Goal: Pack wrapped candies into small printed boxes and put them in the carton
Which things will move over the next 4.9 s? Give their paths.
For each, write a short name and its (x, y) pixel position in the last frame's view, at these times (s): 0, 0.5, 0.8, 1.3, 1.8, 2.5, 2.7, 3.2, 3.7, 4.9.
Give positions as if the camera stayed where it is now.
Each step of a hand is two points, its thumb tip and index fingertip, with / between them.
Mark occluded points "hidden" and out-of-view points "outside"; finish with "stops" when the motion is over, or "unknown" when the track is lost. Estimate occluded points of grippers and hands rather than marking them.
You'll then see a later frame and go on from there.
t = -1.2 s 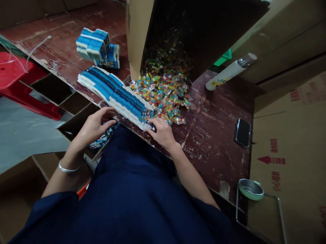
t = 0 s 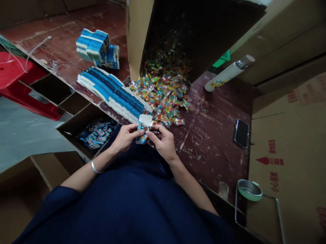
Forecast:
small blue printed box: (143, 131) (146, 134) (145, 136) (145, 136) (149, 145) (141, 139) (144, 134) (148, 135) (148, 139) hidden
left hand: (147, 131)/(145, 130) (148, 137)/(145, 125) (147, 137)/(139, 124) (145, 139)/(143, 123) (150, 144)/(146, 134) (141, 142)/(143, 138) (141, 137)/(144, 130) (147, 138)/(145, 121) (152, 141)/(144, 131) (110, 122)/(110, 111)
right hand: (147, 132)/(150, 130) (150, 128)/(149, 124) (150, 126)/(154, 123) (148, 124)/(151, 126) (159, 128)/(155, 131) (163, 121)/(160, 122) (164, 123)/(161, 124) (161, 123)/(157, 118) (152, 131)/(152, 129) (142, 131)/(143, 124)

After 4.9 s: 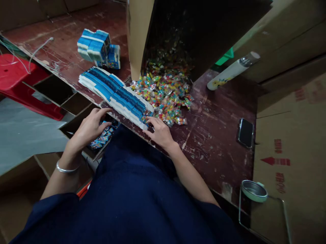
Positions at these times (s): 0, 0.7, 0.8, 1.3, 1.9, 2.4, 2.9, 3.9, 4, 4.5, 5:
small blue printed box: (148, 117) (143, 128) (144, 132) (145, 132) (147, 134) (144, 135) (146, 136) (146, 136) (149, 135) (149, 131) (149, 137)
left hand: (111, 122)/(111, 111) (142, 128)/(146, 120) (143, 135)/(150, 127) (148, 131)/(146, 129) (149, 136)/(145, 127) (145, 133)/(137, 125) (146, 135)/(146, 122) (145, 142)/(143, 136) (148, 141)/(145, 135) (149, 137)/(146, 122) (152, 138)/(144, 125)
right hand: (144, 130)/(144, 124) (145, 139)/(147, 123) (145, 138)/(146, 123) (149, 129)/(150, 131) (152, 127)/(150, 127) (147, 125)/(151, 125) (148, 124)/(151, 129) (165, 123)/(165, 124) (161, 125)/(160, 127) (155, 129)/(151, 125) (153, 128)/(157, 124)

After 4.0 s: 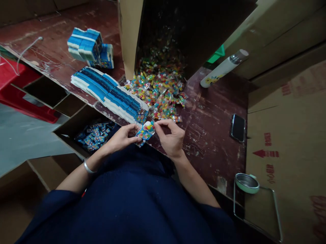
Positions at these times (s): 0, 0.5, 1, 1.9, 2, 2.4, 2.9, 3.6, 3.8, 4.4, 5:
small blue printed box: (145, 134) (144, 130) (145, 136) (111, 126) hidden hidden hidden hidden hidden hidden hidden
small blue printed box: (142, 115) (142, 115) (142, 115) (142, 115) (141, 119) (140, 118) (123, 135) (134, 155) (147, 151) (159, 139) (150, 132)
left hand: (144, 140)/(141, 134) (144, 136)/(141, 121) (147, 137)/(139, 125) (115, 132)/(120, 123) (108, 127)/(111, 114) (128, 125)/(127, 127) (143, 133)/(148, 125) (150, 164)/(158, 150) (154, 149)/(156, 147) (153, 138)/(146, 122) (148, 137)/(144, 127)
right hand: (156, 123)/(155, 125) (150, 128)/(146, 124) (148, 127)/(152, 123) (139, 127)/(142, 117) (139, 128)/(141, 118) (144, 128)/(142, 127) (147, 143)/(148, 125) (153, 155)/(153, 150) (154, 148)/(158, 142) (157, 133)/(162, 126) (151, 129)/(155, 129)

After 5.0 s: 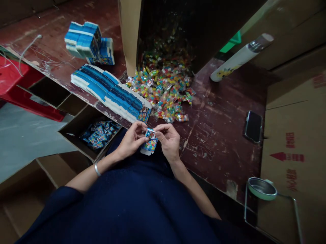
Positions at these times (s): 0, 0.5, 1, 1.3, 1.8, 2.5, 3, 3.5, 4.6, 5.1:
small blue printed box: (150, 141) (148, 141) (140, 144) (112, 132) (138, 155) (152, 140) (145, 140) (140, 145) hidden hidden
wrapped colorful candy: hidden hidden hidden hidden (170, 119) (163, 135) hidden hidden hidden hidden
left hand: (151, 139)/(146, 128) (147, 140)/(151, 127) (141, 140)/(139, 134) (113, 126)/(104, 118) (131, 153)/(140, 144) (148, 143)/(152, 138) (152, 145)/(153, 126) (153, 144)/(150, 130) (108, 129)/(112, 113) (144, 128)/(137, 128)
right hand: (154, 131)/(158, 130) (151, 130)/(155, 131) (151, 132)/(150, 130) (140, 130)/(142, 122) (168, 121)/(168, 116) (167, 131)/(166, 134) (162, 131)/(161, 123) (154, 132)/(162, 127) (142, 131)/(144, 122) (154, 127)/(151, 128)

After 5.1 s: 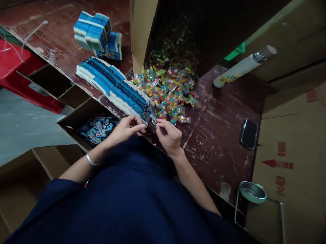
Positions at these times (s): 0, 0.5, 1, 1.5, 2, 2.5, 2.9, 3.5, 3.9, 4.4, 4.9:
small blue printed box: (152, 115) (165, 116) (149, 128) (151, 130) (152, 130) (149, 135) (148, 135) (138, 150) (144, 136) (155, 132) (154, 138)
left hand: (148, 125)/(140, 125) (152, 126)/(145, 112) (150, 128)/(155, 125) (154, 134)/(155, 133) (152, 133)/(150, 118) (150, 136)/(145, 123) (147, 138)/(152, 122) (139, 149)/(143, 137) (144, 139)/(142, 136) (155, 136)/(152, 121) (156, 137)/(149, 125)
right hand: (157, 125)/(154, 126) (173, 127)/(173, 128) (150, 145)/(154, 123) (156, 131)/(162, 125) (156, 126)/(158, 119) (154, 127)/(157, 128) (153, 126)/(156, 128) (169, 126)/(171, 121) (184, 117)/(184, 120) (163, 128)/(161, 122) (161, 127)/(164, 124)

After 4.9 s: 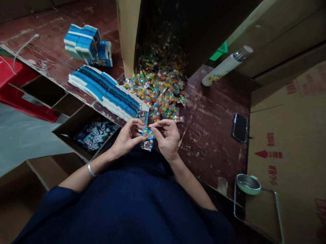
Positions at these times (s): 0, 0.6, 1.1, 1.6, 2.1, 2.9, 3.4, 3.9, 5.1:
small blue printed box: (143, 117) (143, 117) (143, 119) (141, 124) (144, 142) (145, 134) (141, 135) (139, 140) (133, 135)
left hand: (149, 137)/(142, 126) (144, 139)/(144, 127) (106, 125)/(109, 114) (138, 119)/(142, 125) (144, 152)/(152, 140) (146, 137)/(146, 125) (143, 137)/(139, 125) (142, 137)/(143, 129) (130, 139)/(131, 134)
right hand: (152, 128)/(156, 124) (145, 126)/(149, 132) (141, 130)/(142, 119) (151, 134)/(144, 132) (147, 146)/(151, 141) (150, 129)/(151, 126) (145, 128)/(149, 128) (146, 130)/(147, 135) (154, 127)/(154, 126)

